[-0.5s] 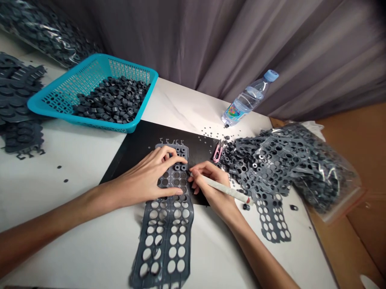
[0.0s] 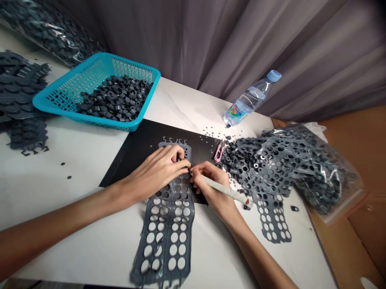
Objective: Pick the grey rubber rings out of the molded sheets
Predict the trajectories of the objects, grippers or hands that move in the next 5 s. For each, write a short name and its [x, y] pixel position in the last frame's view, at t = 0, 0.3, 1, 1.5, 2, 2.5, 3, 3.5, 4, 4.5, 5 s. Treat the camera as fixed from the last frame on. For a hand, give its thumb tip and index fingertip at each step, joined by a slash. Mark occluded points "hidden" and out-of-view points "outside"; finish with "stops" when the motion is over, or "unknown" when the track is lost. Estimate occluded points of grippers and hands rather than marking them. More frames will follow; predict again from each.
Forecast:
white pen-shaped craft knife: [222, 189] [223, 191] [227, 186] [226, 187] [224, 189] [226, 181] [217, 177] [215, 177] [216, 178] [224, 175] [223, 176]
small grey rubber ring: [186, 169] [170, 121] [180, 167] [180, 163] hidden hidden hidden hidden hidden hidden hidden
small grey rubber ring: [180, 163] [180, 163] [180, 163] [180, 163] [180, 163] [180, 163] [180, 163] [184, 161] [167, 131] [179, 163] [180, 163]
left hand: [185, 170]/[188, 170] [171, 124]/[173, 127] [180, 160]/[188, 164] [179, 156]/[187, 162] [152, 127]/[156, 117] [182, 172]/[185, 160] [181, 172]/[185, 160] [182, 166]/[185, 160] [167, 130]/[169, 133] [179, 157]/[185, 160] [180, 158]/[186, 161]
right hand: [193, 170]/[193, 175] [193, 171]/[193, 175] [202, 164]/[200, 169] [201, 165]/[199, 169] [198, 167]/[195, 170] [195, 163]/[194, 167] [191, 166]/[190, 167] [190, 166]/[190, 169] [191, 165]/[191, 168] [198, 155]/[197, 160] [197, 156]/[195, 161]

